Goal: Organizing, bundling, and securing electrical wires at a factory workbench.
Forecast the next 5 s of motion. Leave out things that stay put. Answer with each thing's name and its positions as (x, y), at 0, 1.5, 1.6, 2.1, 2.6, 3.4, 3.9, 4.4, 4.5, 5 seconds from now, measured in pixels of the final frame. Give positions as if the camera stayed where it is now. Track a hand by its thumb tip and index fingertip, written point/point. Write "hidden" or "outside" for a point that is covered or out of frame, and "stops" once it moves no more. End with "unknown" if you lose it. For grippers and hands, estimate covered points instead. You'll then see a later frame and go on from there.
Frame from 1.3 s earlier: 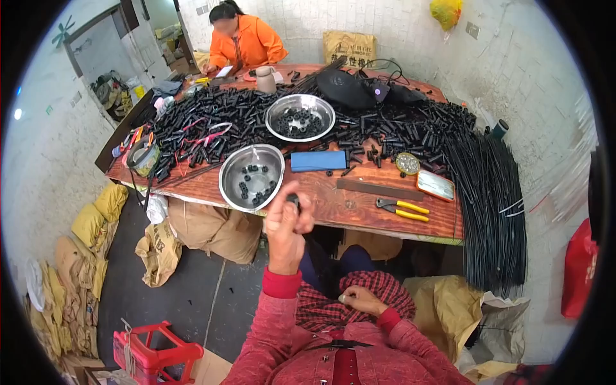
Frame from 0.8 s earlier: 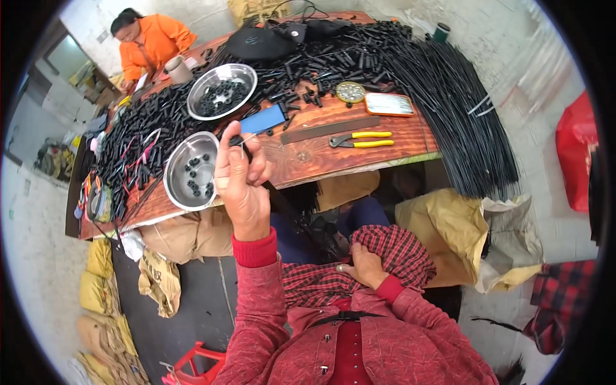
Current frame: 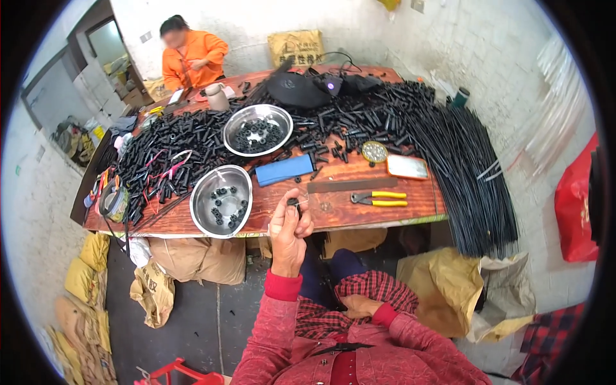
yellow-handled pliers: (378, 199) (378, 199) (378, 199) (378, 199) (378, 199) (378, 199) (364, 206) (386, 205) (380, 206) (381, 195)
bundle of black rods with round plastic cap: (294, 204) (379, 193) (383, 192) (392, 197) (402, 207) (395, 196) (334, 191) (346, 191) (350, 193) (359, 196)
left hand: (290, 208)/(295, 190) (385, 199)/(378, 179) (389, 200)/(383, 180) (395, 203)/(395, 187) (410, 212)/(410, 190) (399, 200)/(404, 194) (334, 192)/(344, 184) (350, 191)/(355, 178) (355, 193)/(359, 179) (367, 198)/(369, 184)
right hand: (344, 313)/(346, 306) (396, 205)/(401, 195) (398, 205)/(405, 195) (408, 204)/(407, 201) (417, 209)/(414, 211) (413, 202)/(406, 202) (379, 208)/(380, 193) (396, 200)/(400, 211) (401, 212)/(405, 206) (420, 201)/(414, 194)

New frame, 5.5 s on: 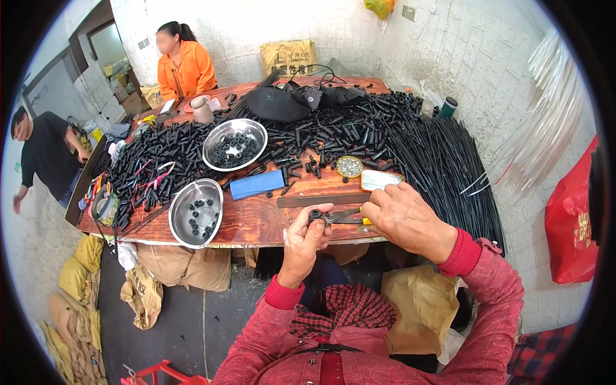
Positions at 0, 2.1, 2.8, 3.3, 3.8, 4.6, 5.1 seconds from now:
yellow-handled pliers: (352, 217) (370, 242) (368, 235) (367, 231) (362, 235) (361, 234) (346, 243)
left hand: (323, 219)/(327, 205) (310, 220)/(327, 208) (329, 225)/(333, 206) (323, 223)/(328, 205) (318, 221)/(327, 205) (315, 219)/(326, 205) (307, 212)/(324, 203)
right hand: (377, 222)/(377, 214) (385, 235)/(381, 267) (382, 259)/(373, 251) (380, 247)/(370, 246) (369, 247)/(356, 245) (367, 244)/(354, 247) (360, 243)/(347, 273)

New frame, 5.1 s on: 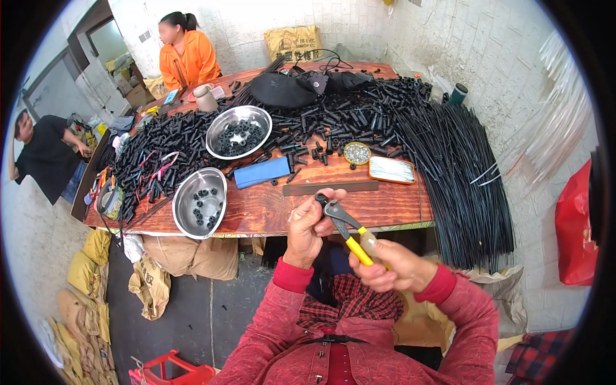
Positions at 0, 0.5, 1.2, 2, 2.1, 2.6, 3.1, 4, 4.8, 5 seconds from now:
yellow-handled pliers: (352, 235) (367, 227) (379, 158) (368, 159) (358, 164) (356, 156) (361, 148) (346, 205) (374, 222) (374, 199)
bundle of black rods with round plastic cap: (321, 200) (305, 199) (297, 192) (305, 185) (305, 186) (290, 188) (291, 188) (313, 209) (336, 204) (313, 205)
left hand: (312, 202)/(330, 192) (295, 200)/(309, 189) (292, 193)/(304, 185) (301, 185)/(311, 179) (301, 186)/(311, 180) (286, 189)/(297, 182) (286, 188)/(299, 181) (324, 215)/(323, 197) (353, 210)/(350, 202) (328, 213)/(326, 205)
right hand: (367, 235)/(352, 266) (365, 245)/(359, 246) (380, 165)/(381, 160) (371, 164)/(371, 159) (364, 167)/(363, 161) (363, 159)/(363, 156) (365, 152)/(366, 149) (336, 219)/(330, 202) (371, 218)/(366, 211) (354, 213)/(351, 209)

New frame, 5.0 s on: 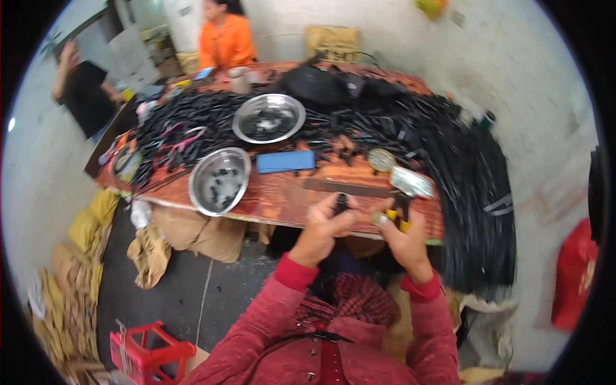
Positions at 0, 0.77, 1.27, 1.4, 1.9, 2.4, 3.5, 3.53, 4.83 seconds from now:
yellow-handled pliers: (400, 210) (379, 230) (376, 221) (378, 217) (375, 226) (388, 203) stops
left hand: (355, 214)/(354, 206) (358, 221)/(354, 208) (361, 221)/(359, 209) (362, 219)/(358, 209) (356, 213)/(354, 203) (355, 210)/(363, 195) stops
right hand: (379, 220)/(376, 215) (371, 232)/(376, 218) (381, 225)/(384, 215) (381, 223)/(383, 212) (371, 225)/(376, 214) (373, 211)/(369, 209) stops

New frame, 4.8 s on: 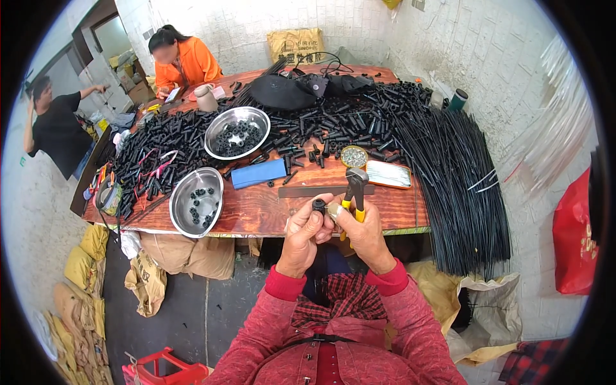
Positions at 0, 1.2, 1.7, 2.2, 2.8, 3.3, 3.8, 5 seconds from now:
yellow-handled pliers: (354, 197) (361, 220) (356, 219) (359, 217) (343, 214) (360, 216) (362, 216) (346, 208)
right hand: (335, 207)/(330, 208) (361, 231)/(362, 223) (360, 229)/(356, 227) (357, 228)/(350, 229) (350, 221)/(355, 218) (350, 222)/(347, 228) (350, 226)/(359, 240) (360, 214)/(365, 209)

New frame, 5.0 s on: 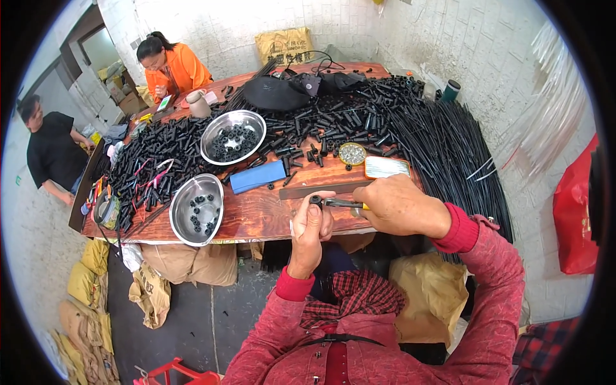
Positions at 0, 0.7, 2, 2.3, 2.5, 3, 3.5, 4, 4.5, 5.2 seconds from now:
yellow-handled pliers: (350, 205) (363, 200) (361, 210) (349, 212) (364, 215) (366, 209) stops
bundle of black rods with round plastic cap: (316, 201) (322, 204) (265, 267) hidden hidden hidden hidden hidden hidden hidden
left hand: (314, 204)/(331, 194) (327, 226)/(327, 212) (258, 286)/(261, 288) (246, 236)/(251, 228) (283, 245)/(286, 241) (281, 269)/(283, 265) (324, 287)/(327, 282) (330, 351)/(340, 344) (324, 348)/(336, 338) (328, 341)/(335, 332)
right hand: (365, 211)/(369, 205) (362, 214)/(363, 206) (369, 219)/(367, 200) (358, 221)/(354, 200) (367, 225)/(370, 204) (444, 189)/(453, 182) (448, 179)/(450, 183) (400, 260)/(396, 254) (389, 315)/(384, 310) (364, 343)/(353, 342)

